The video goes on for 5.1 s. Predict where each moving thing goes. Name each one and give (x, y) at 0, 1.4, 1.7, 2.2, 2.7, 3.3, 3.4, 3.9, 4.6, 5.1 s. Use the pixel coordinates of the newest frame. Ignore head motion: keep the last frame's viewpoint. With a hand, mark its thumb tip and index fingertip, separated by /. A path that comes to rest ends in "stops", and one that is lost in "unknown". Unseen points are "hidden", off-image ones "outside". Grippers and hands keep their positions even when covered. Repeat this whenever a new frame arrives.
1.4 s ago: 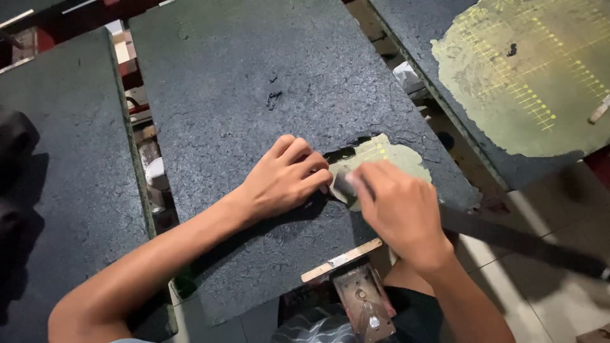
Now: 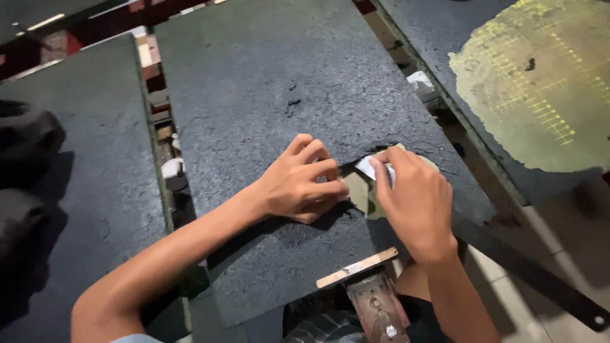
long steel ruler: (481, 240) (484, 254) (460, 271) (463, 272) (465, 258) (481, 263) (487, 252) (497, 234) (513, 238) (496, 214)
left hand: (349, 189)/(337, 190) (343, 164)/(325, 168) (342, 162)/(325, 167) (340, 159)/(323, 168) (341, 160)/(324, 166) (339, 161)/(323, 166) (338, 161)/(322, 166) (351, 171)/(321, 170) (355, 198)/(352, 197) (350, 201)/(355, 201)
right hand: (376, 162)/(381, 168) (367, 168)/(371, 164) (359, 187)/(365, 180) (358, 187)/(361, 180) (359, 181)/(360, 177) (360, 195)/(360, 185) (370, 203)/(365, 189) (379, 209)/(372, 199) (396, 206)/(394, 192) (380, 192)/(378, 179)

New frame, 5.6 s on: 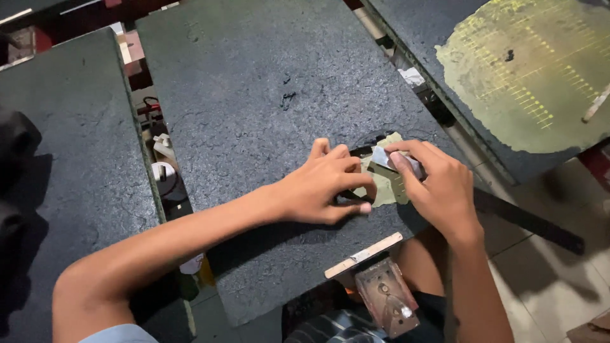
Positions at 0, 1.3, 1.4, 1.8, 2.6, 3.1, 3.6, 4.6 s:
long steel ruler: (480, 200) (480, 197) (482, 195) (483, 200) (485, 227) (474, 212) (489, 202) (428, 82)
left hand: (369, 212)/(370, 193) (344, 202)/(357, 187) (348, 197)/(350, 187) (358, 187)/(346, 188) (356, 178)/(344, 186) (357, 174)/(342, 183) (346, 173)/(345, 182) (345, 196)/(342, 183)
right hand: (394, 155)/(387, 150) (392, 161)/(389, 154) (383, 170)/(383, 158) (366, 180)/(361, 162) (369, 182)/(362, 166) (365, 173)/(360, 158) (386, 203)/(377, 190) (354, 165)/(381, 168)

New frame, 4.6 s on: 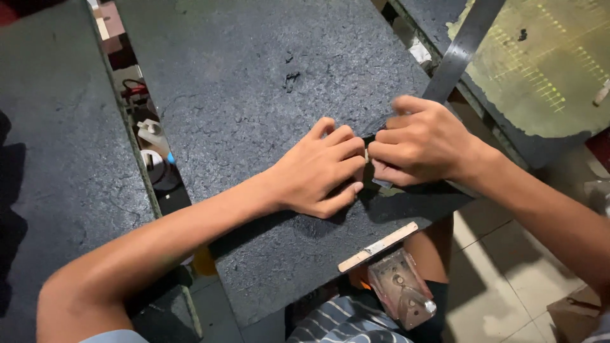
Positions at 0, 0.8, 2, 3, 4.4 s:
long steel ruler: (455, 62) (428, 68) (437, 79) (443, 108) (449, 113)
left hand: (360, 187)/(355, 173) (349, 158)/(342, 159) (349, 156)/(346, 156) (345, 157)/(344, 155) (346, 160)/(345, 158)
right hand: (368, 154)/(396, 157) (363, 170)/(380, 169) (362, 164)/(384, 170) (365, 179)/(380, 182) (378, 163)/(389, 166)

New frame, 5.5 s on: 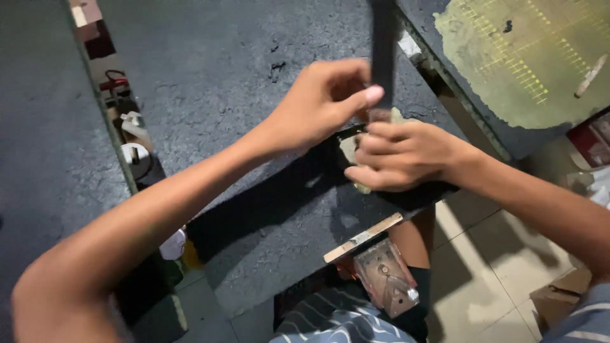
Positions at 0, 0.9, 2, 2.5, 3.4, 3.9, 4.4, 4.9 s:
long steel ruler: (383, 52) (393, 64) (407, 61) (406, 69) (402, 80) (407, 85) (421, 67) (417, 77)
left hand: (383, 93)/(364, 108) (403, 127)/(402, 103) (399, 148)/(384, 138) (390, 152)/(374, 145) (390, 159)/(369, 156) (394, 163)/(373, 159) (407, 142)/(391, 136) (407, 150)/(396, 145)
right hand: (357, 175)/(352, 169) (374, 166)/(371, 158) (375, 159)/(386, 162) (376, 157)/(394, 164) (373, 166)/(396, 173) (374, 164)/(391, 176) (387, 137)/(395, 156) (387, 150)/(407, 167)

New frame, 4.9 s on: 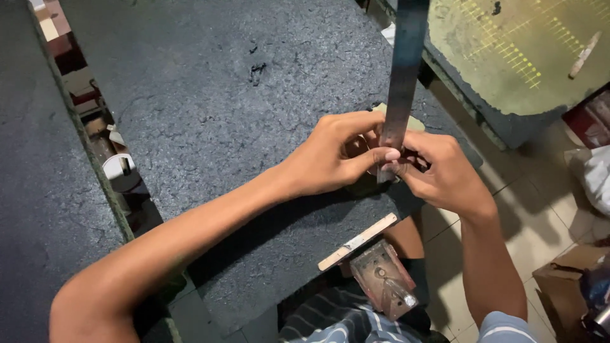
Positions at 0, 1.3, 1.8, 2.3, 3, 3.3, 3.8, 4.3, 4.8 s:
long steel ruler: (404, 74) (413, 75) (408, 77) (408, 76) (406, 76) (400, 76) (400, 72) (397, 79) (389, 77)
left hand: (398, 153)/(387, 149) (395, 151)/(381, 148) (395, 159)/(373, 162) (397, 157)/(376, 160) (393, 160)/(375, 161) (396, 158)/(376, 159) (390, 150)/(376, 157) (392, 165)/(370, 165) (382, 168)/(368, 167)
right hand: (378, 153)/(400, 169) (375, 158)/(385, 169) (368, 158)/(388, 170) (370, 159)/(384, 171) (374, 161)/(380, 170) (378, 164)/(381, 173) (381, 156)/(380, 170) (364, 164)/(383, 179) (366, 170)/(386, 180)

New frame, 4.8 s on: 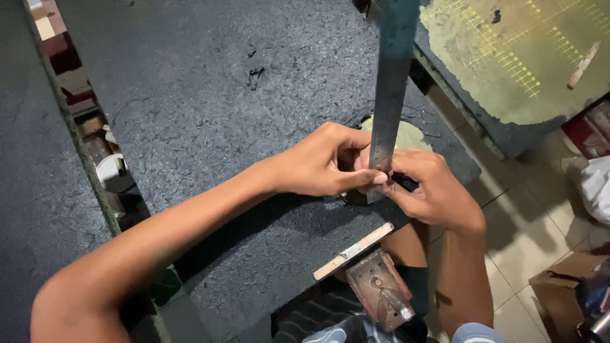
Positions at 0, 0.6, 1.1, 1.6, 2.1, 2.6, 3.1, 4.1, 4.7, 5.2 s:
long steel ruler: (391, 86) (394, 87) (405, 85) (380, 89) (384, 78) (405, 89) (394, 91) (393, 89) (399, 95) (397, 87)
left hand: (383, 178)/(367, 176) (391, 170)/(374, 175) (397, 166)/(382, 169) (389, 173)/(375, 174) (396, 177)/(382, 179) (390, 175)/(370, 175) (378, 177)/(360, 178) (381, 172)/(360, 172) (377, 182)/(358, 181) (377, 187)/(352, 184)
right hand: (366, 180)/(386, 190) (373, 175)/(379, 188) (384, 164)/(378, 177) (376, 169)/(382, 182) (375, 177)/(377, 187) (372, 174)/(372, 187) (350, 179)/(373, 190) (354, 177)/(377, 191) (350, 183)/(373, 195) (354, 189)/(370, 200)

